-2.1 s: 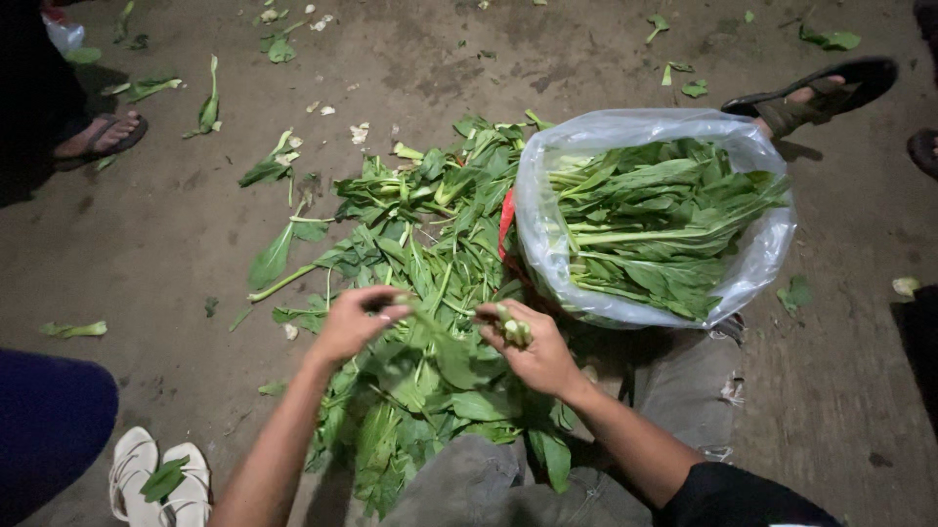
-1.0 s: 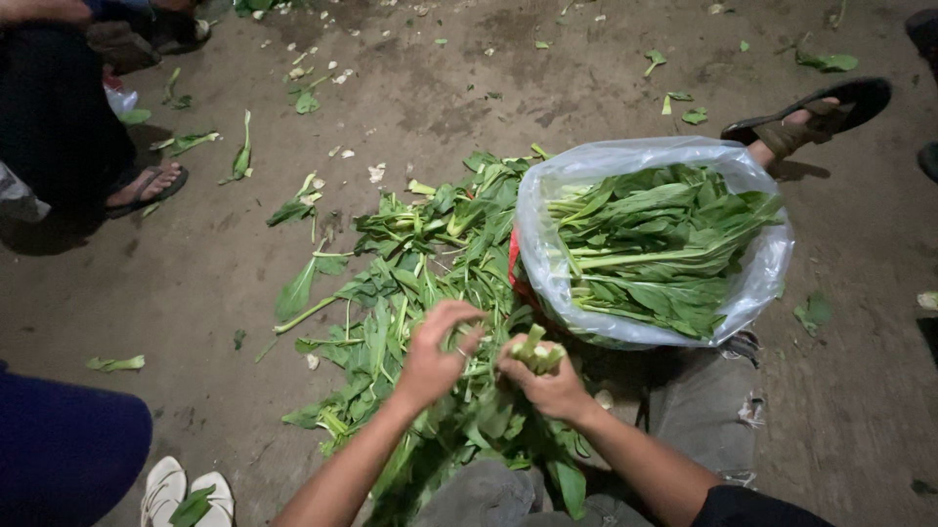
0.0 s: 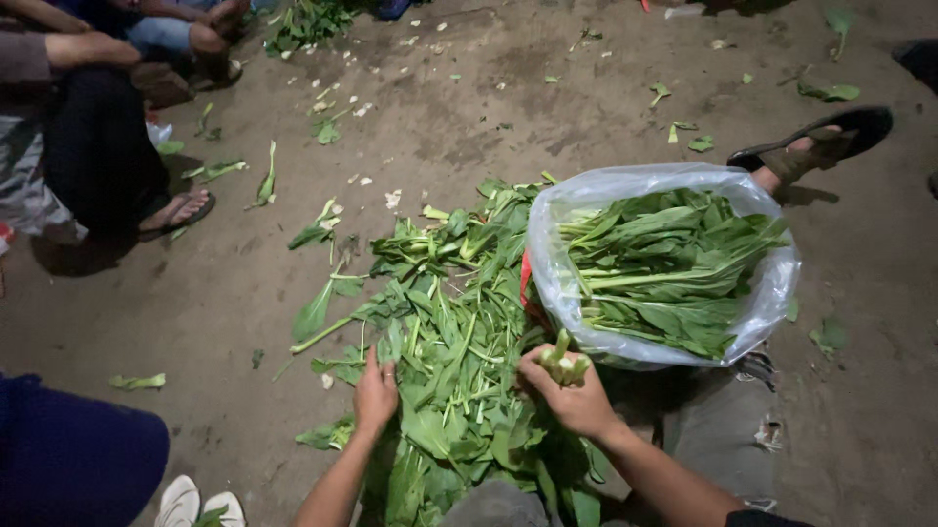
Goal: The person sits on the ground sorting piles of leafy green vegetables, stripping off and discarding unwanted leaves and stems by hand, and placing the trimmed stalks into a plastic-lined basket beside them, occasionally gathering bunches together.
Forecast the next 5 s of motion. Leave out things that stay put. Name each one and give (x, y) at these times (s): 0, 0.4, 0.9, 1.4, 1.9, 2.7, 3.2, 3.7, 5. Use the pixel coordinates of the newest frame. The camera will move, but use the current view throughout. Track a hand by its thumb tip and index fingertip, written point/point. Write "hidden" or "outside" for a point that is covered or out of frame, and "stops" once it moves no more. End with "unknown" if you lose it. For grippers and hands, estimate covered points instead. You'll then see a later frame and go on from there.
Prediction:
bunch of thick-stalked greens: (557, 381) (548, 383) (531, 386) (529, 374) (531, 380) (522, 377) (517, 374) (514, 378) (519, 382)
left hand: (393, 359)/(374, 339) (397, 330)/(396, 321) (508, 372)/(504, 328) (429, 410)/(422, 379) (459, 444)/(456, 379) (450, 474)/(458, 416) (453, 436)/(471, 394) (434, 378)/(442, 354) (460, 376)/(445, 336)
right hand: (526, 366)/(521, 371) (514, 371)/(517, 374) (502, 387)/(498, 366) (499, 377)/(508, 373) (500, 379)/(507, 375) (495, 382)/(502, 376) (491, 384)/(498, 378) (490, 386)/(499, 379) (497, 392)/(504, 379)

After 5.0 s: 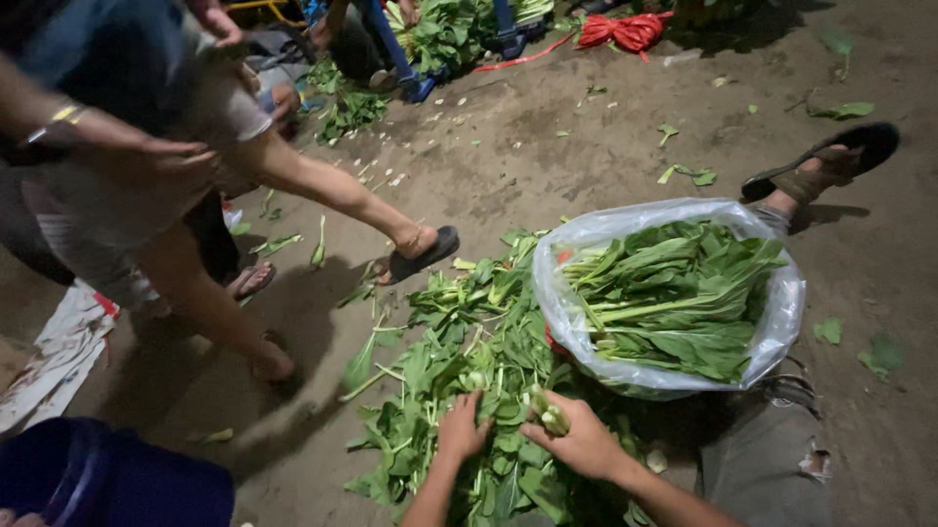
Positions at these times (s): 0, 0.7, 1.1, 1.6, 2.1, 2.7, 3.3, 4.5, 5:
bunch of thick-stalked greens: (545, 422) (549, 421) (550, 423) (573, 411) (589, 421) (620, 408) (617, 432) (584, 425) (577, 428)
left hand: (496, 422)/(479, 383) (499, 412)/(484, 397) (482, 420)/(483, 413) (529, 399)/(529, 379) (550, 436)/(547, 416) (445, 420)/(434, 410) (473, 489)/(464, 462) (537, 391)/(525, 382) (538, 403)/(532, 378)
right hand: (524, 432)/(530, 419) (526, 430)/(534, 422) (525, 432)/(533, 426) (542, 409)/(552, 383) (586, 387)/(591, 366) (621, 386)/(638, 360) (617, 387)/(631, 362) (569, 421)/(565, 387) (562, 425)/(565, 395)

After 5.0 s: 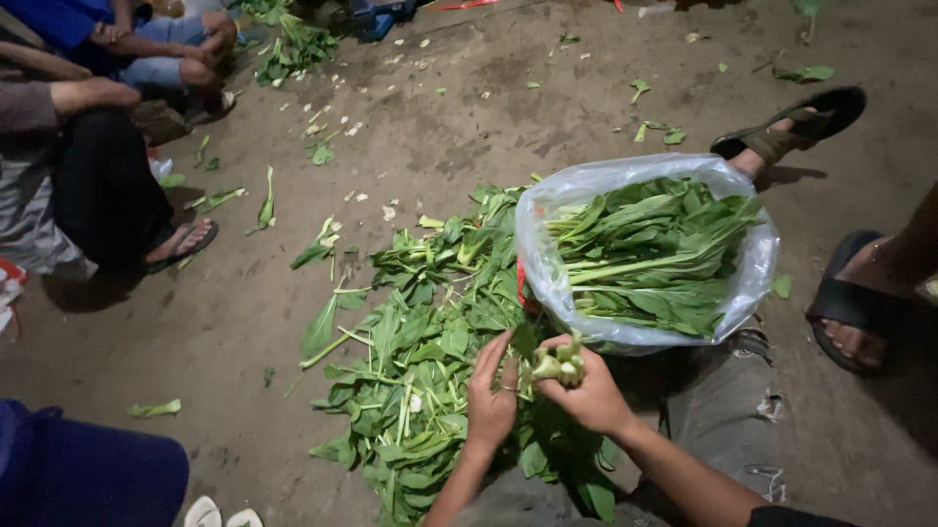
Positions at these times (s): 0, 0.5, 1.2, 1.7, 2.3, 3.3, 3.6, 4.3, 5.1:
bunch of thick-stalked greens: (554, 384) (638, 380) (705, 378) (725, 222) (653, 281) (650, 278) (639, 304) stops
clear plastic bag of greens: (646, 253) (646, 253) (646, 253) (637, 255) (632, 264) (633, 259) (631, 282) stops
left hand: (516, 361)/(510, 337) (510, 405)/(508, 394) (534, 428)/(527, 416) (581, 334)/(535, 306) (553, 317)/(539, 298) (543, 330)/(537, 310) (457, 398)/(456, 390) (509, 399)/(505, 380) (476, 424)/(492, 438)
right hand: (540, 382)/(542, 353) (667, 367)/(684, 347) (754, 335)/(767, 318) (894, 203)/(898, 182) (716, 238)/(721, 237) (675, 297)/(676, 248) (671, 321)/(665, 293) (581, 430)/(570, 396) (535, 446)/(536, 425)

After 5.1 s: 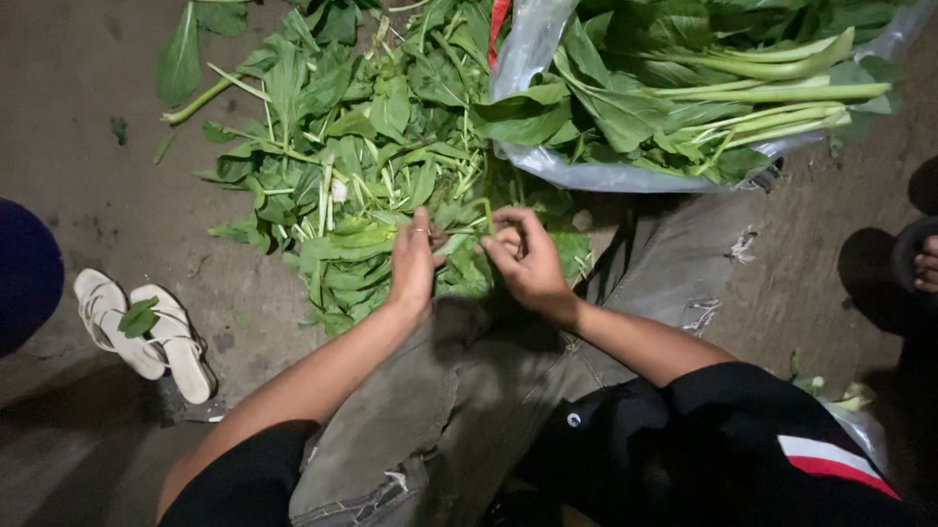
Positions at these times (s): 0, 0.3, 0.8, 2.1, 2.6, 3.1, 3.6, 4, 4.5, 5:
small bunch of broad-leafed greens: hidden hidden hidden (340, 209) (347, 212) (347, 206) (349, 205) (313, 199) (358, 202) (423, 187)
left hand: (416, 210)/(432, 222) (444, 202)/(460, 199) (437, 153)/(455, 164) (308, 160)/(303, 136) (318, 175)/(318, 149) (313, 177)/(317, 156) (321, 177)/(324, 155) (287, 163)/(267, 142) (320, 154)/(338, 142) (388, 149)/(390, 128)
right hand: (482, 245)/(486, 222) (465, 291)/(459, 273) (501, 247)/(492, 220) (517, 211)/(525, 175) (488, 249)/(469, 235) (559, 187)/(541, 179) (583, 165)/(583, 152) (508, 228)/(512, 207) (454, 160)/(454, 143) (433, 160)/(425, 144)

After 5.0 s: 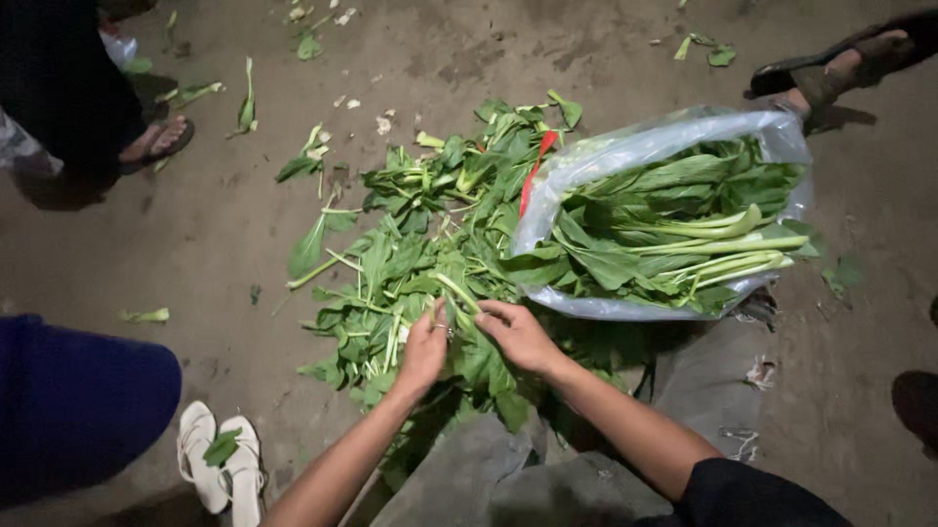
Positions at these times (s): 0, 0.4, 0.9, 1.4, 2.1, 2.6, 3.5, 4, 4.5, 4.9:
small bunch of broad-leafed greens: (472, 340) (484, 346) (469, 347) (446, 345) (467, 340) (484, 368) (453, 356) (468, 390) (501, 388) (580, 393)
left hand: (445, 310)/(448, 295) (481, 329)/(472, 306) (455, 328)/(445, 323) (433, 317)/(422, 302) (492, 342)/(476, 302) (497, 351)/(495, 343) (457, 321)/(458, 332) (447, 319)/(457, 338) (466, 341)/(472, 337) (482, 381)/(508, 335)
right hand: (479, 317)/(474, 306) (498, 312)/(493, 299) (517, 304)/(513, 287) (505, 313)/(506, 294) (490, 331)/(476, 312) (506, 321)/(488, 308) (468, 398)/(463, 323) (484, 365)/(463, 330) (495, 375)/(487, 358) (581, 384)/(574, 372)

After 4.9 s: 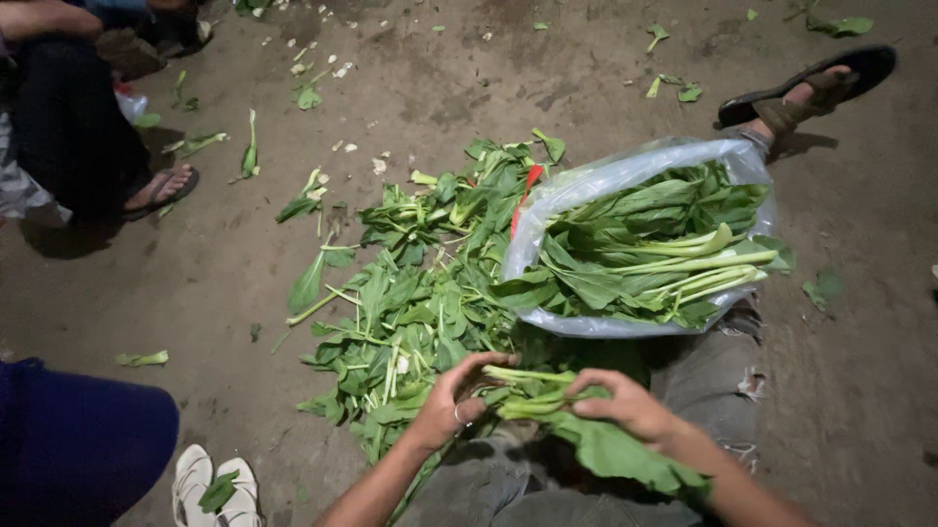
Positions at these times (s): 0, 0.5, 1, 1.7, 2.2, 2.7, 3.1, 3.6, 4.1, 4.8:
small bunch of broad-leafed greens: (579, 417) (667, 236) (648, 222) (652, 226) (652, 224) (647, 235) stops
pile of loose green leaves: (425, 305) (425, 305) (425, 305) (425, 305) (425, 305) (425, 305) (425, 305) (424, 333) (430, 324) (423, 320)
left hand: (480, 404)/(504, 359) (534, 433)/(542, 415) (551, 444)/(554, 420) (558, 468)/(556, 436) (567, 464)/(561, 429) (436, 359)/(408, 335) (413, 372)/(370, 356) (414, 376)/(365, 351) (414, 373)/(362, 350) (408, 362)/(371, 349)
right hand: (578, 406)/(571, 395) (674, 285)/(689, 265) (612, 251)/(615, 226) (603, 269)/(586, 238) (624, 265)/(611, 230) (496, 384)/(485, 342) (500, 411)/(477, 362) (491, 416)/(437, 375) (477, 396)/(443, 374) (469, 378)/(447, 356)

